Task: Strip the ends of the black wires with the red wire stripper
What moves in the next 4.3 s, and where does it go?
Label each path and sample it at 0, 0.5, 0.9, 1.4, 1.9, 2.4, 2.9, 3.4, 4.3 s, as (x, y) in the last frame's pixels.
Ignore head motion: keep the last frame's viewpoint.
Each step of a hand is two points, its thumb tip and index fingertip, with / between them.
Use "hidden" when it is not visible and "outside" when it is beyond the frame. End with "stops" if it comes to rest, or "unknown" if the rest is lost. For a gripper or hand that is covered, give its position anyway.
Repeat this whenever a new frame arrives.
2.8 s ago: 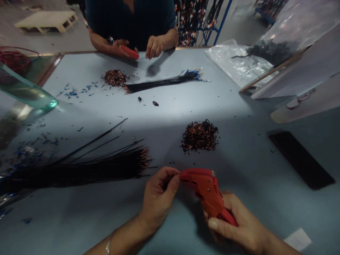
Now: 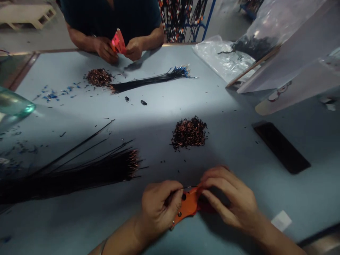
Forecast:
red and orange wire stripper: (188, 203) (188, 203) (188, 203) (188, 203) (188, 203) (188, 203) (188, 203) (185, 206) (222, 176)
single black wire: (183, 188) (188, 192) (189, 193) (184, 189) (183, 187) (183, 187) (183, 187) (174, 178) (165, 170)
left hand: (179, 187)/(184, 193) (184, 194)/(189, 200) (185, 198)/(190, 202) (178, 189)/(182, 195) (179, 189)/(183, 194) (179, 189)/(183, 194) (179, 188)/(183, 195) (171, 179)/(175, 182) (163, 171)/(164, 175)
right hand: (206, 189)/(201, 188) (198, 193)/(193, 192) (201, 193)/(194, 194) (206, 179)/(203, 182) (203, 184)/(196, 183) (202, 187)/(194, 186) (212, 170)/(207, 153) (202, 221)/(190, 186) (243, 196)/(206, 182)

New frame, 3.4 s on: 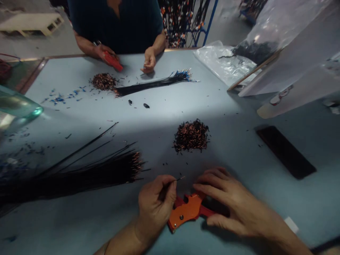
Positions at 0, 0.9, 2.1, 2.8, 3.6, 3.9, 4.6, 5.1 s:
red and orange wire stripper: (189, 209) (225, 179) (185, 199) (184, 195) (184, 199) (186, 198) (187, 197) (187, 192)
single black wire: (177, 180) (168, 172) hidden hidden hidden hidden hidden hidden
left hand: (174, 181)/(178, 185) (166, 173)/(168, 177) (181, 187)/(178, 189) (184, 194)/(186, 190) (185, 196)/(184, 195) (187, 196)/(186, 195) (186, 201)/(193, 200) (179, 185)/(184, 194)
right hand: (206, 225)/(193, 189) (247, 200)/(209, 184) (210, 222)/(189, 180) (207, 212)/(190, 179) (209, 212)/(191, 181) (207, 211)/(190, 182) (208, 206)/(192, 187) (204, 208)/(187, 191)

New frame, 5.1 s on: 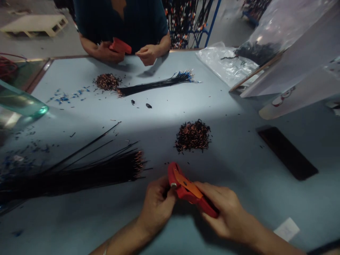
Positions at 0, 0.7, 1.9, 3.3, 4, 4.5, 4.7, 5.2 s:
red and orange wire stripper: (189, 191) (209, 163) (197, 187) (200, 175) (199, 186) (199, 183) (199, 183) (202, 182)
single black wire: hidden (169, 173) (164, 170) (171, 173) (173, 174) (179, 179) (180, 180) (175, 174)
left hand: (181, 184)/(185, 193) (167, 176)/(171, 178) (162, 171)/(166, 178) (170, 174)/(173, 182) (171, 174)/(174, 184) (178, 181)/(184, 188) (179, 181)/(185, 188) (174, 174)/(176, 182)
right hand: (205, 207)/(188, 190) (226, 201)/(202, 179) (213, 214)/(197, 209) (221, 211)/(200, 202) (214, 228)/(197, 209) (215, 226)/(197, 210) (215, 226)/(197, 210) (218, 223)/(199, 206)

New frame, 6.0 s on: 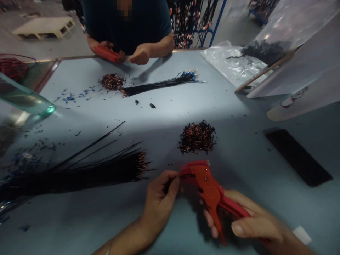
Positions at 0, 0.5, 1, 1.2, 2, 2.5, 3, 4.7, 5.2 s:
red and orange wire stripper: (209, 188) (210, 189) (209, 189) (209, 190) (208, 192) (224, 180) (219, 182) (194, 206) (194, 205)
left hand: (179, 176)/(183, 185) (179, 177)/(183, 184) (179, 178)/(183, 185) (179, 177)/(183, 184) (180, 179)/(184, 184) (177, 175)/(179, 183) (179, 177)/(179, 188) (195, 197)/(190, 202) (196, 198)/(192, 205)
right hand: (237, 234)/(207, 206) (230, 228)/(207, 210) (230, 231)/(207, 210) (228, 232)/(207, 211) (215, 229)/(212, 220) (238, 227)/(214, 204) (228, 231)/(205, 203) (210, 206)/(199, 184) (210, 207)/(198, 185)

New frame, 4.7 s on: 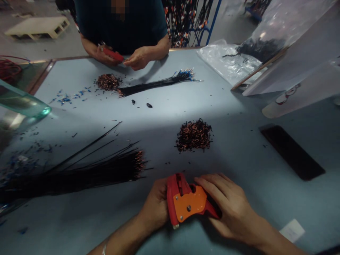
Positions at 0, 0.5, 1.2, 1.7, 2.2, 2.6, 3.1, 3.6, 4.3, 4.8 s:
red and orange wire stripper: (191, 203) (191, 202) (192, 203) (192, 201) (190, 209) (209, 194) (225, 178) (224, 180) (210, 189) (211, 198)
single black wire: hidden hidden hidden hidden hidden (175, 177) (162, 166) (190, 192) (177, 180) (178, 177)
left hand: (192, 195)/(187, 200) (193, 196)/(189, 202) (197, 204)/(192, 206) (197, 203)/(196, 201) (178, 182)/(180, 182) (171, 177)/(177, 179) (158, 167)/(165, 172) (185, 192)/(191, 195) (173, 181)/(181, 183) (175, 177)/(179, 181)
right hand: (207, 203)/(196, 182) (207, 204)/(195, 183) (209, 202)/(196, 188) (213, 204)/(198, 189) (202, 207)/(194, 185) (212, 201)/(204, 177) (214, 191)/(212, 174) (215, 192)/(211, 173) (212, 199)/(205, 176) (212, 211)/(203, 182)

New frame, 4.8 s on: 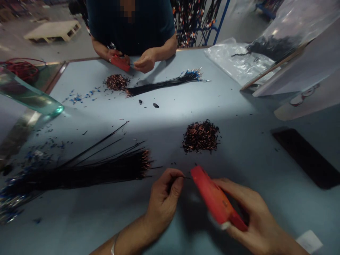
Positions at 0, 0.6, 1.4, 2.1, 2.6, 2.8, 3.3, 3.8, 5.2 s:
red and orange wire stripper: (218, 201) (215, 186) (215, 189) (215, 189) (215, 188) (214, 189) (214, 191) (217, 185) (194, 205)
left hand: (181, 178)/(185, 182) (178, 174)/(183, 178) (182, 177)/(186, 182) (183, 179)/(186, 184) (183, 178)/(186, 183) (182, 178)/(185, 183) (183, 179)/(186, 184) (180, 177)/(184, 181) (187, 180)/(192, 183)
right hand: (219, 215)/(210, 184) (236, 227)/(205, 200) (238, 236)/(208, 207) (235, 233)/(209, 206) (230, 229)/(214, 216) (226, 227)/(213, 215) (220, 225)/(220, 222) (230, 225)/(218, 216) (210, 211)/(199, 189)

